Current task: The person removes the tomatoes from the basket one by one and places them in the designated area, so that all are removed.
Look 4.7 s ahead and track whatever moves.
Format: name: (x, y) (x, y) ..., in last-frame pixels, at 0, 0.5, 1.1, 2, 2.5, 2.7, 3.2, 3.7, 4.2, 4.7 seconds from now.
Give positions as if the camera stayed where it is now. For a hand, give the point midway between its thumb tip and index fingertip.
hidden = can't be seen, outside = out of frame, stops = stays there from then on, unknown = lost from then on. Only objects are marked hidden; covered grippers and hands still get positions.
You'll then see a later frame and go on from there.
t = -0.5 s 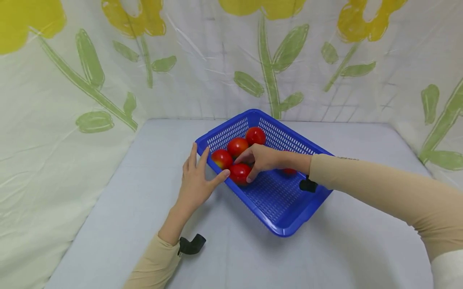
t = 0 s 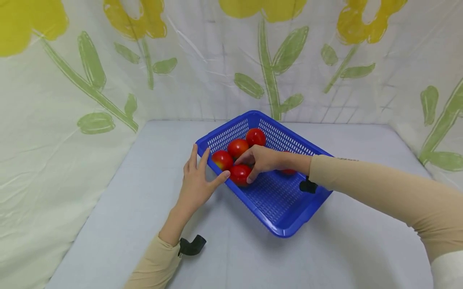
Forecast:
red and yellow tomato: (241, 175) (241, 175) (243, 176) (252, 154) (265, 147) (270, 144) (284, 141) (298, 143) (319, 143) (345, 139)
right hand: (238, 172) (238, 173) (239, 173) (250, 150) (262, 143) (266, 141) (280, 138) (294, 142) (314, 140) (340, 136)

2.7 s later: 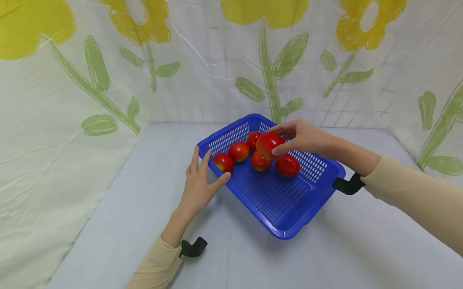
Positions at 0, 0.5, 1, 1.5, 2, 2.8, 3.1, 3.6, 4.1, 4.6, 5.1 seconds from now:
red and yellow tomato: (271, 146) (285, 143) (299, 145) (318, 144) (346, 141) (364, 152) (359, 160) (359, 165) stops
right hand: (267, 143) (280, 140) (294, 144) (314, 142) (340, 139) (359, 151) (355, 161) (356, 166) stops

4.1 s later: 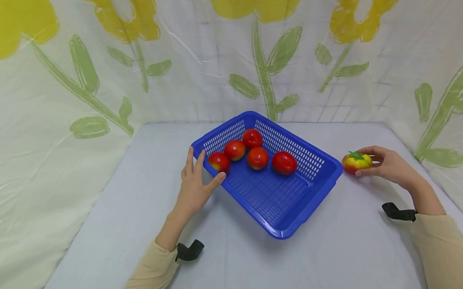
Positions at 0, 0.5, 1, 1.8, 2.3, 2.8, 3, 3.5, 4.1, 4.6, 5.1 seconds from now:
right hand: (355, 162) (355, 163) (356, 162) (358, 161) (361, 157) (362, 152) (363, 150) (344, 139) (268, 128) (225, 143) (217, 154)

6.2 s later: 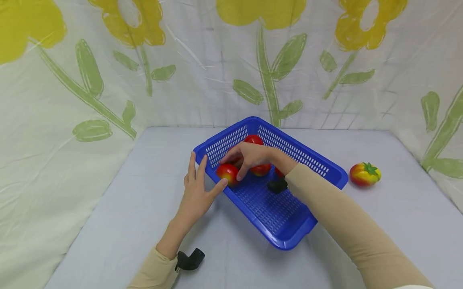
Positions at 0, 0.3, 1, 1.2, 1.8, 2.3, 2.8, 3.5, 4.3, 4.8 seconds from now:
red and yellow tomato: (228, 174) (228, 174) (229, 174) (228, 172) (228, 167) (229, 164) (230, 162) (231, 161) (232, 159) (233, 157)
right hand: (225, 171) (223, 172) (223, 172) (223, 171) (223, 164) (223, 161) (223, 159) (223, 158) stops

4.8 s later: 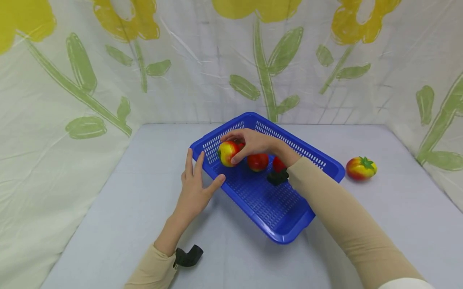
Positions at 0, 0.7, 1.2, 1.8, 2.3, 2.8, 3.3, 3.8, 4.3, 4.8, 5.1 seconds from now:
red and yellow tomato: (231, 153) (237, 149) (248, 139) (261, 130) (276, 129) (280, 133) (287, 137) (289, 145) (300, 147) (320, 150) (336, 151)
right hand: (223, 152) (230, 147) (243, 139) (257, 128) (271, 128) (276, 131) (284, 135) (287, 141) (296, 144) (317, 147) (334, 148)

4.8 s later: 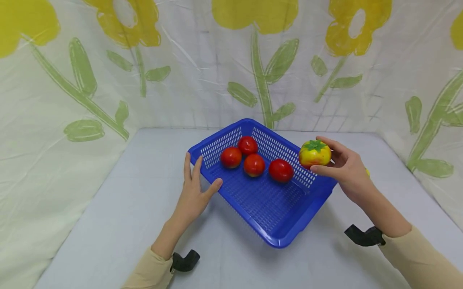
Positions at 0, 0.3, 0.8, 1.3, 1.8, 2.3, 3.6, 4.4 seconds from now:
red and yellow tomato: (315, 155) (330, 156) (343, 159) (366, 165) (389, 169) (391, 172) (387, 177) (382, 176)
right hand: (312, 152) (328, 154) (342, 157) (363, 163) (388, 165) (390, 169) (388, 175) (384, 175)

